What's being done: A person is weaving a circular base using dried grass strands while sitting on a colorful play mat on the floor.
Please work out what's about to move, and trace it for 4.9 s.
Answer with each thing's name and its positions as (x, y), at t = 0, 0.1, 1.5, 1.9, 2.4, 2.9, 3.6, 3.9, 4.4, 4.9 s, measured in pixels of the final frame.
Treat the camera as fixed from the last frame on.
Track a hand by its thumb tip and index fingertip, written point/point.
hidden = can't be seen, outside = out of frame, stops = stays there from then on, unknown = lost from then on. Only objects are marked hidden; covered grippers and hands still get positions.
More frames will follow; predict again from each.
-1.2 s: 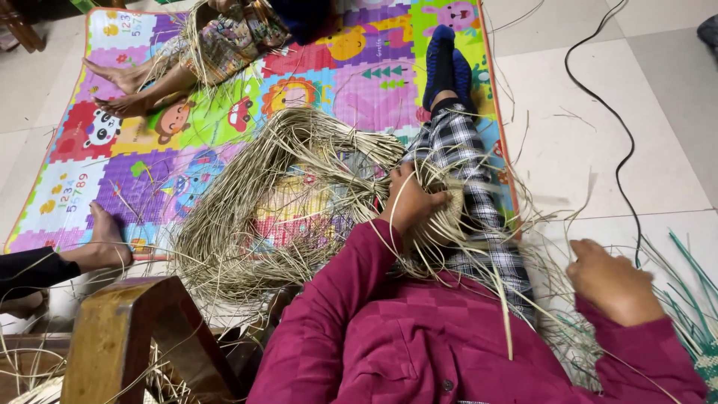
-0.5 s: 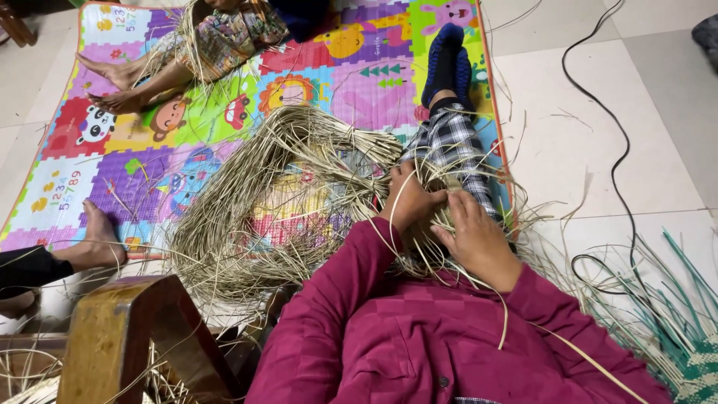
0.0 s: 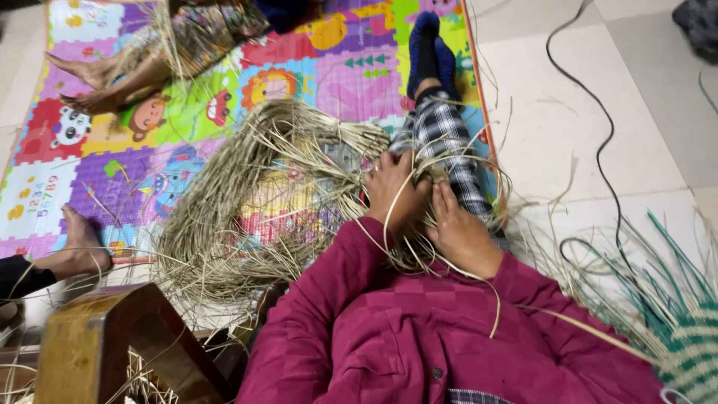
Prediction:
woven dried grass base: (426, 204) (424, 208) (421, 197) (420, 195) (432, 191) (442, 188) (434, 189) (432, 195) (439, 194) (443, 194)
left hand: (427, 182)/(411, 158) (424, 178)/(416, 162) (381, 190)/(379, 197) (406, 199)/(416, 202) (455, 201)/(455, 176) (454, 202)/(458, 170) (458, 205)/(459, 179) (456, 207)/(456, 179) (455, 218)/(458, 188) (459, 222)/(461, 195)
right hand: (431, 229)/(437, 187) (432, 233)/(437, 189) (431, 229)/(443, 189) (438, 230)/(444, 187) (438, 225)/(441, 223) (445, 226)/(451, 183) (489, 240)/(477, 221) (555, 251)/(560, 264) (461, 227)/(457, 203) (462, 194)/(459, 189)

